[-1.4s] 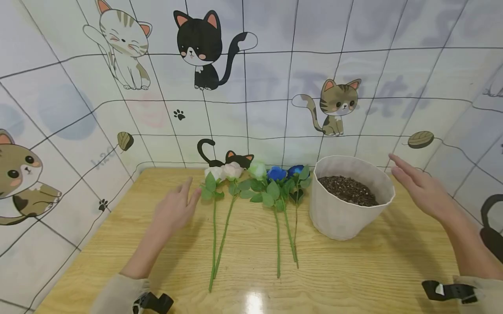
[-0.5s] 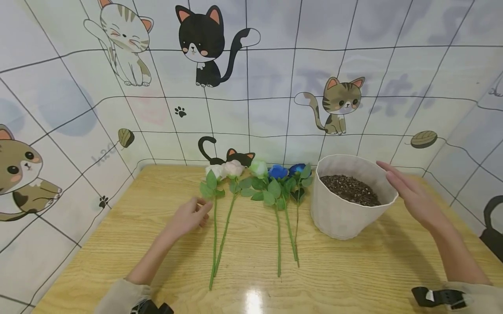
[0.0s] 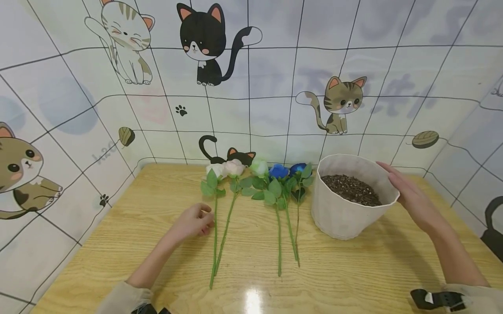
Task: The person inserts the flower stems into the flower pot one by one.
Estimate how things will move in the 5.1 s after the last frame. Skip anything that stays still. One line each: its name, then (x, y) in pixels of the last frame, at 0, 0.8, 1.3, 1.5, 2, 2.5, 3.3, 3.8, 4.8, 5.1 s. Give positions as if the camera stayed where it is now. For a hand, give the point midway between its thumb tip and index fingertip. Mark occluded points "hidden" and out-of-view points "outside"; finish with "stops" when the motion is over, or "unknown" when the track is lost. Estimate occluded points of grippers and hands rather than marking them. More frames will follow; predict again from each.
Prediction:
white rose with green stem: (216, 211) (216, 210) (214, 208) (214, 208) (212, 202) (208, 180) (204, 155) (217, 142) (246, 120) (257, 105)
left hand: (215, 214) (219, 222) (217, 220) (216, 219) (214, 212) (214, 199) (219, 175) (233, 167) (273, 146) (285, 132)

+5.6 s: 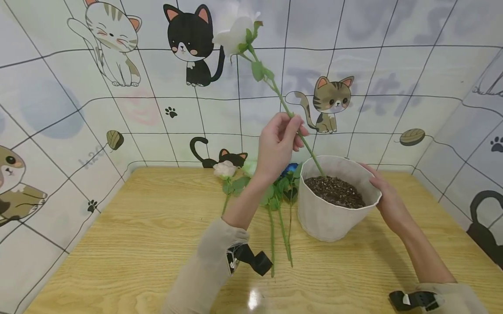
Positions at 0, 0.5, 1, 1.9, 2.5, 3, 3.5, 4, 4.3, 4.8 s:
white rose with green stem: (277, 92) (316, 99) (332, 110) (347, 116) (356, 123) (357, 123) (362, 123) (372, 128) (375, 128) (377, 130)
left hand: (305, 121) (335, 134) (344, 141) (352, 148) (354, 156) (354, 159) (366, 153) (374, 154) (370, 158) (367, 161)

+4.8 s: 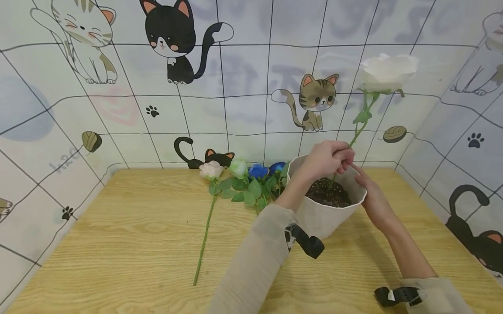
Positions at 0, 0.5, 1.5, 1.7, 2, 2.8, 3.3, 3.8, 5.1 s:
white rose with green stem: (362, 127) (359, 127) (351, 125) (351, 126) (356, 126) (365, 126) (360, 126) (363, 125) (359, 131)

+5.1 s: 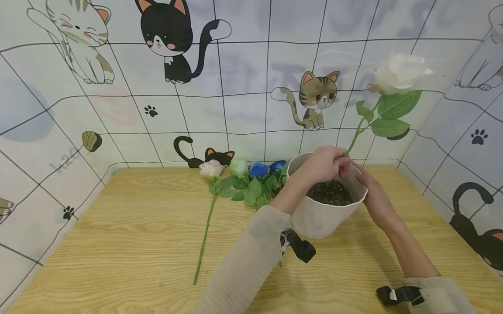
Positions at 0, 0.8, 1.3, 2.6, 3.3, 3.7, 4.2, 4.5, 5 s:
white rose with green stem: (360, 129) (362, 129) (360, 128) (373, 130) stops
left hand: (350, 165) (348, 167) (349, 167) (357, 155) (330, 149) (308, 154) (275, 163) (263, 173) (243, 186)

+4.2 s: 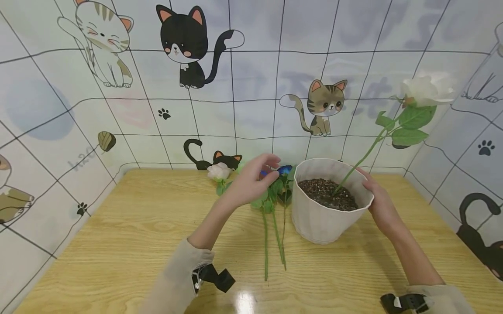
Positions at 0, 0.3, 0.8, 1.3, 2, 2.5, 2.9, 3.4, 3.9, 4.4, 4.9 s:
pink rose with green stem: (220, 181) (220, 181) (220, 181) (220, 181) (220, 181) (218, 213) (218, 211) (217, 209) (215, 205) (214, 188) (219, 172)
left hand: (283, 167) (271, 176) (250, 188) (233, 201) (217, 219) (218, 228) (217, 228) (217, 224) (219, 215) (219, 203) (226, 192)

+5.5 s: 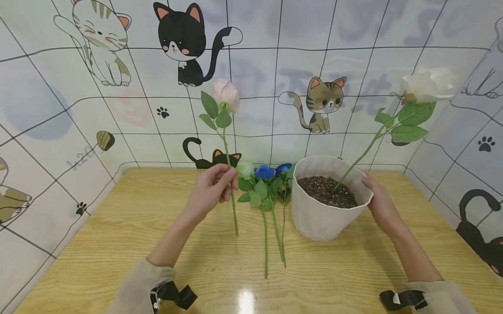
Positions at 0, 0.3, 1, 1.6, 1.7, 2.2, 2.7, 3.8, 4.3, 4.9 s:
pink rose with green stem: (227, 153) (232, 148) (249, 114) (274, 92) (276, 92) (299, 107) (305, 110) (320, 121) (323, 124) (327, 128)
left hand: (240, 175) (246, 168) (272, 143) (297, 121) (301, 121) (317, 130) (322, 136) (330, 149) (331, 156) (333, 160)

